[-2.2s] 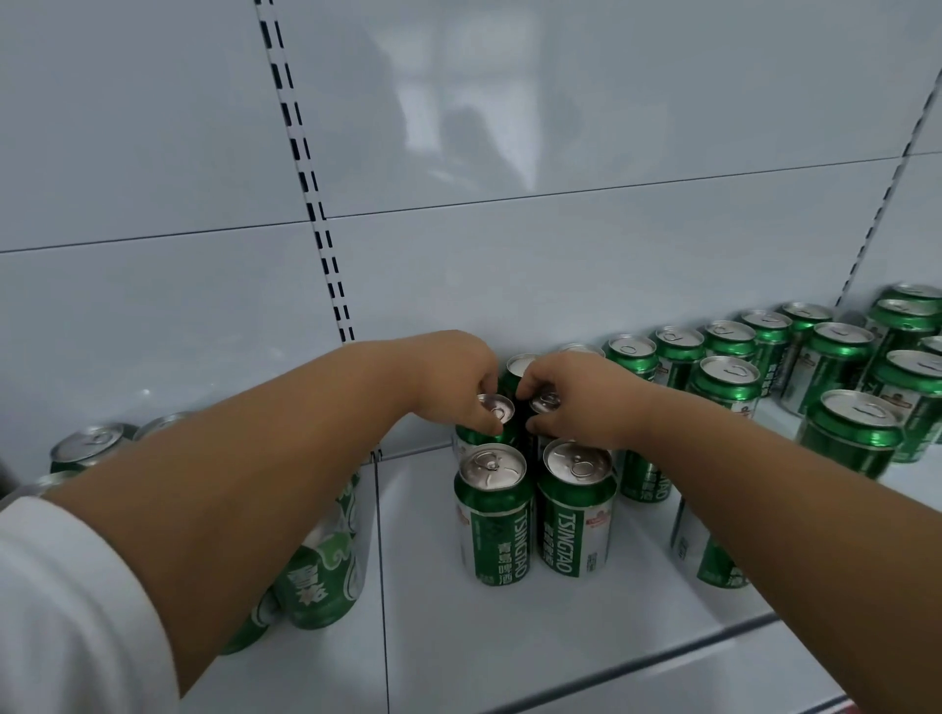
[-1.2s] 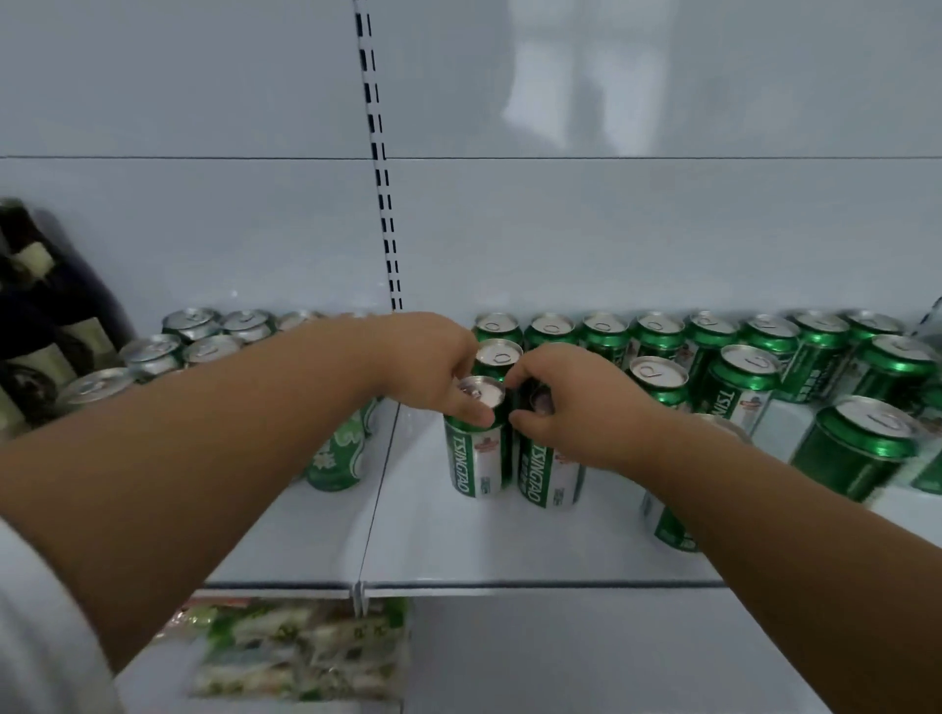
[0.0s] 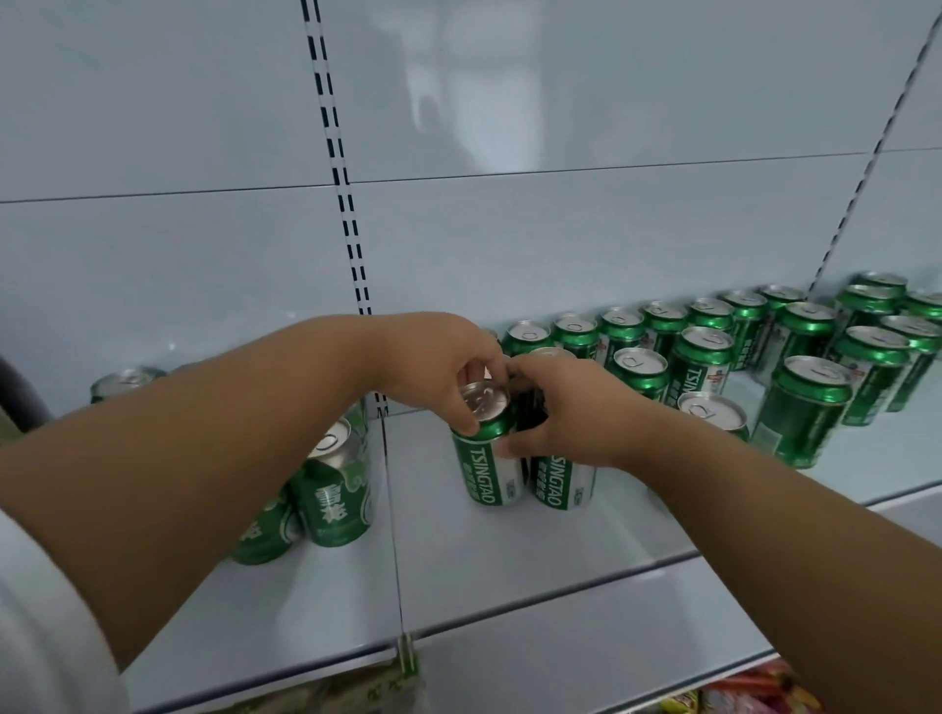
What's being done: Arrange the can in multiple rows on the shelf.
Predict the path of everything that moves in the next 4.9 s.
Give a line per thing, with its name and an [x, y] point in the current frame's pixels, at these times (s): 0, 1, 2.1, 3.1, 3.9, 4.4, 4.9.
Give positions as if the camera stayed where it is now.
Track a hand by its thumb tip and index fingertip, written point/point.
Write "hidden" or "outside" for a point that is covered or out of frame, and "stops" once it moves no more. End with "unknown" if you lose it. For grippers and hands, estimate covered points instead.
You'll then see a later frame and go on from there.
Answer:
green Tsingtao beer can: [487, 446] [501, 449] [507, 444] stops
green Tsingtao beer can: [561, 456] [568, 455] [581, 446] stops
green Tsingtao beer can: [527, 337] [527, 337] [532, 360] [541, 351] [558, 299] [560, 290] [558, 291]
left hand: [479, 426]/[506, 381] [511, 424]/[532, 383] [542, 337]/[534, 308] [554, 323]/[530, 309] [555, 283]/[561, 248] [577, 243]/[519, 253] [571, 272]/[523, 264]
right hand: [493, 450]/[484, 385] [543, 432]/[551, 376] [571, 346]/[572, 320] [579, 356]/[573, 327] [538, 330]/[550, 291] [539, 313]/[547, 278] [535, 318]/[551, 290]

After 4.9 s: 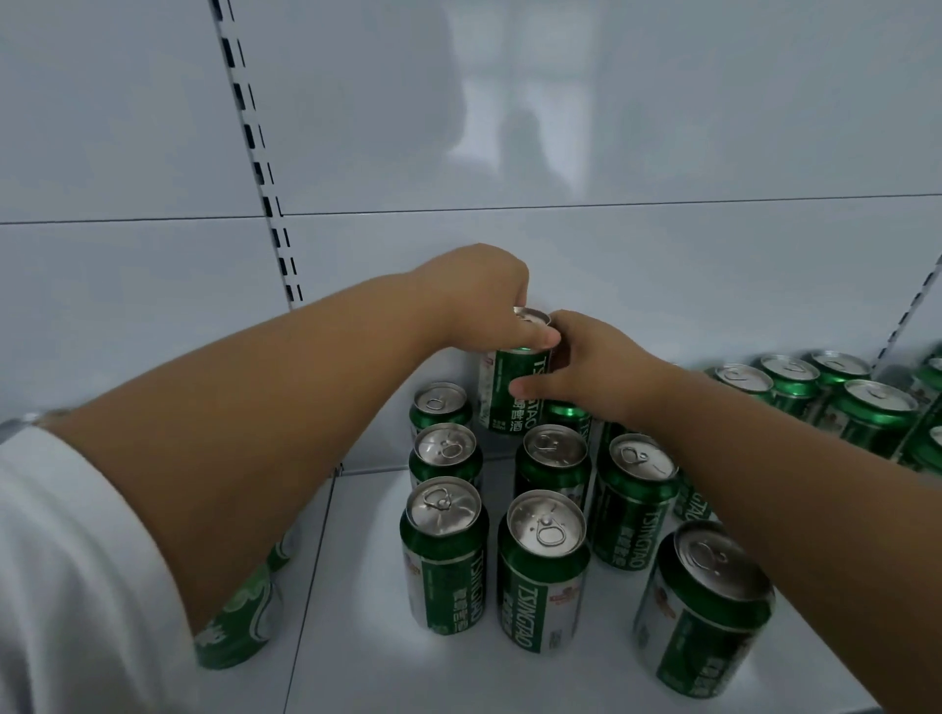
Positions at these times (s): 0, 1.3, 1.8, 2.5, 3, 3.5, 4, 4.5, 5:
green Tsingtao beer can: [542, 573] [542, 573] [542, 573] [542, 573] [542, 573] [542, 573] [537, 574] [554, 551] [543, 537]
green Tsingtao beer can: [553, 461] [556, 449] [548, 409] [556, 395] [526, 444] [521, 454] hidden hidden hidden
green Tsingtao beer can: [515, 374] [542, 454] stops
left hand: [555, 334]/[502, 316] [549, 434]/[554, 397] [561, 363]/[535, 349] [541, 353]/[568, 322] [527, 445]/[562, 403] [530, 455]/[567, 425] [547, 567]/[598, 523] [575, 537]/[599, 498] [559, 521]/[582, 476]
right hand: [505, 388]/[530, 352] [554, 431]/[561, 398] [558, 396]/[552, 352] [559, 448]/[562, 386] [585, 456]/[581, 432] [594, 458]/[573, 441] [588, 589]/[594, 545] [515, 599]/[576, 535] [500, 583]/[569, 570]

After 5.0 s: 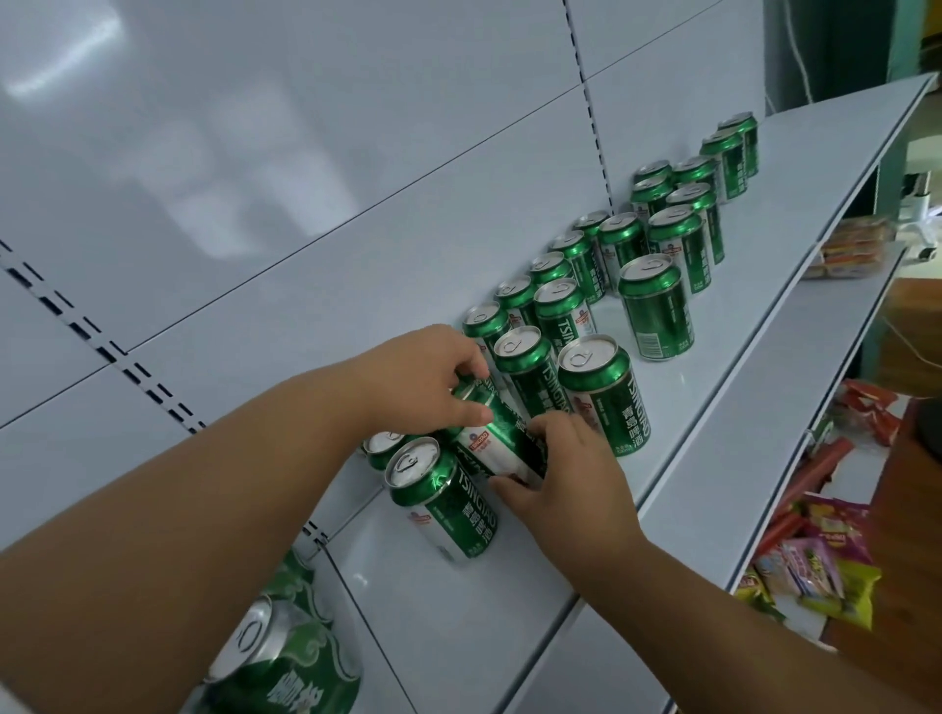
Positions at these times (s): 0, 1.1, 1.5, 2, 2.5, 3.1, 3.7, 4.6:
green Tsingtao beer can: [528, 369] [528, 369] [528, 369] [534, 357] [534, 356] [520, 338] [516, 368] [499, 376]
left hand: [492, 407]/[488, 375] [489, 378]/[497, 361] [467, 326]/[474, 315] [462, 342]/[457, 325] [461, 349]/[461, 329] [495, 309]/[490, 307] [500, 373]/[494, 341] [496, 369]/[470, 347]
right hand: [489, 481]/[523, 437] [510, 401]/[503, 378] [522, 312]/[526, 304] [498, 357]/[511, 337] [504, 361]/[500, 340] [509, 348]/[487, 289] [521, 361]/[498, 323] [516, 373]/[507, 378]

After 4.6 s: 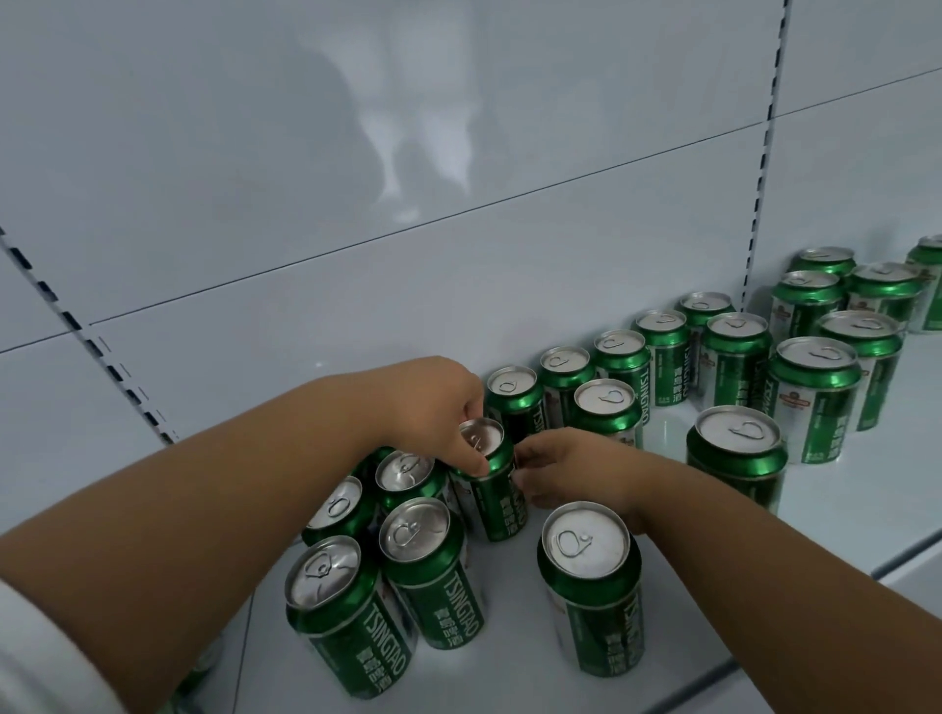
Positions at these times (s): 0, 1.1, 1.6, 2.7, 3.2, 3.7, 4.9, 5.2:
green Tsingtao beer can: [489, 480] hidden hidden [483, 447] stops
green Tsingtao beer can: [592, 589] [523, 539] [509, 539] stops
green Tsingtao beer can: [606, 412] [606, 412] [606, 412] [585, 440] [544, 444] [554, 454] [547, 431] [547, 431]
green Tsingtao beer can: [736, 458] [736, 458] [736, 458] [736, 458] [736, 458] [736, 458] [724, 478] [728, 502]
left hand: [486, 472]/[474, 425] [523, 522]/[559, 469] [501, 528]/[537, 469] [612, 418]/[602, 381] [585, 397]/[512, 391] [588, 409]/[538, 370] [765, 498]/[704, 465] [735, 515]/[722, 488]
right hand: [514, 481]/[504, 478] [534, 565]/[553, 519] [509, 568]/[532, 523] [588, 478]/[630, 421] [543, 482]/[562, 432] [563, 478]/[570, 438] [740, 464]/[720, 421] [721, 466]/[666, 435]

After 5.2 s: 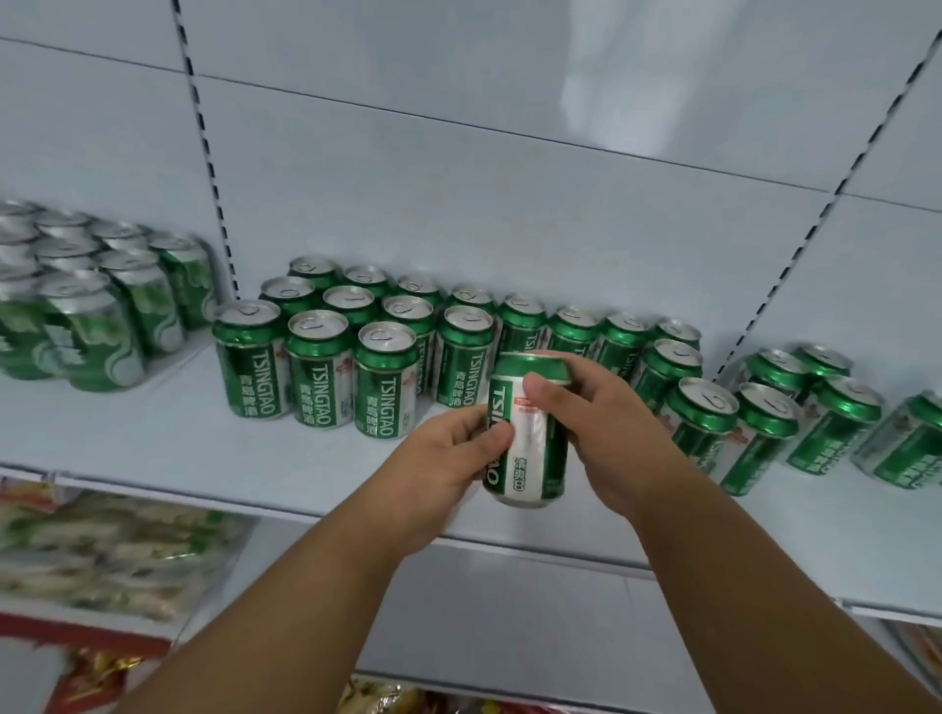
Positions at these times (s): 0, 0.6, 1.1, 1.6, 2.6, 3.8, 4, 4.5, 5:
green Tsingtao beer can: [527, 428] [465, 397] [459, 392] [446, 390] [454, 385] stops
green Tsingtao beer can: [571, 331] [571, 331] [571, 331] [571, 331] [569, 350] [520, 357] [521, 350] stops
green Tsingtao beer can: [620, 345] [620, 345] [620, 345] [620, 345] [620, 345] [620, 345] [614, 358] [604, 365] [528, 401]
left hand: [513, 425]/[532, 419] [425, 396]/[501, 423] [454, 443]/[469, 450] [456, 443]/[438, 424] [570, 394]/[550, 361] [516, 389]/[490, 376] [567, 383]/[546, 375] [599, 395]/[568, 369] [544, 440]/[500, 426]
right hand: [523, 386]/[518, 360] [483, 336]/[470, 338] [459, 365]/[461, 335] [442, 379]/[447, 344] [560, 336]/[578, 319] [534, 331]/[547, 314] [600, 335]/[595, 309] [597, 328]/[608, 315] [527, 368]/[541, 347]

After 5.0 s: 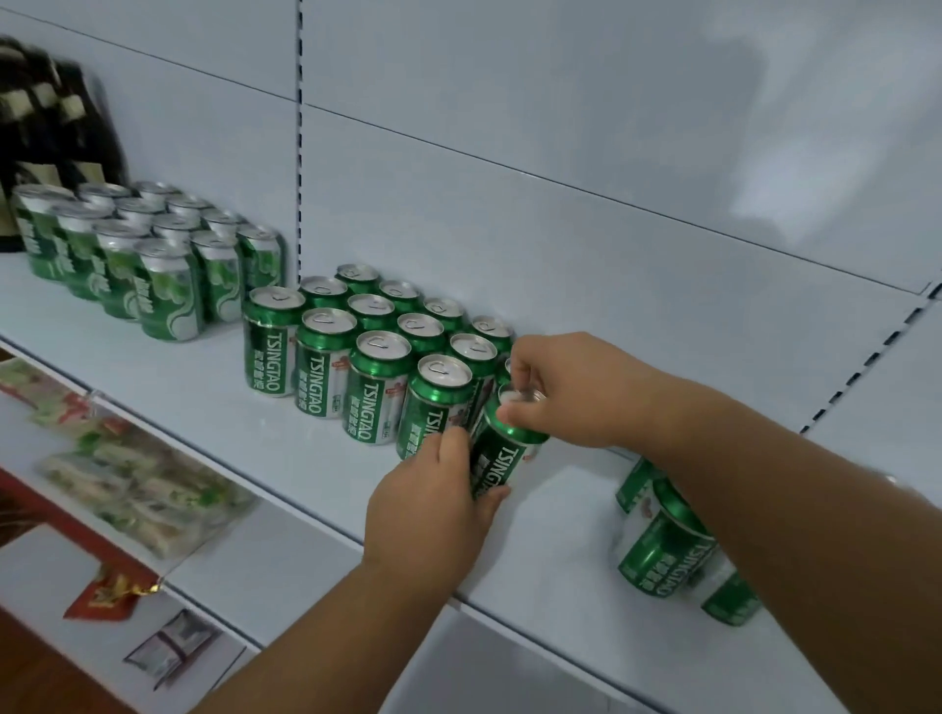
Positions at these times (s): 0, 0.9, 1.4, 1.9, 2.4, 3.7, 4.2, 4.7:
green Tsingtao beer can: [639, 486] [639, 486] [657, 448] [621, 397] [586, 393] hidden [575, 414] hidden
green Tsingtao beer can: [691, 424] [691, 424] [691, 424] [691, 424] [691, 424] [697, 447] [636, 425] [577, 429]
left hand: [508, 488]/[465, 460] [622, 473]/[628, 435] [648, 494]/[642, 462] [613, 440]/[593, 408] [608, 447]/[601, 433] [692, 447]/[704, 403] [636, 422]/[649, 383] [589, 432]/[601, 388]
right hand: [497, 406]/[519, 389] [712, 430]/[714, 411] [668, 450]/[649, 395] [627, 377]/[621, 344] [593, 381]/[589, 358] [743, 427]/[727, 409] [670, 435]/[664, 435] [587, 471]/[615, 435]

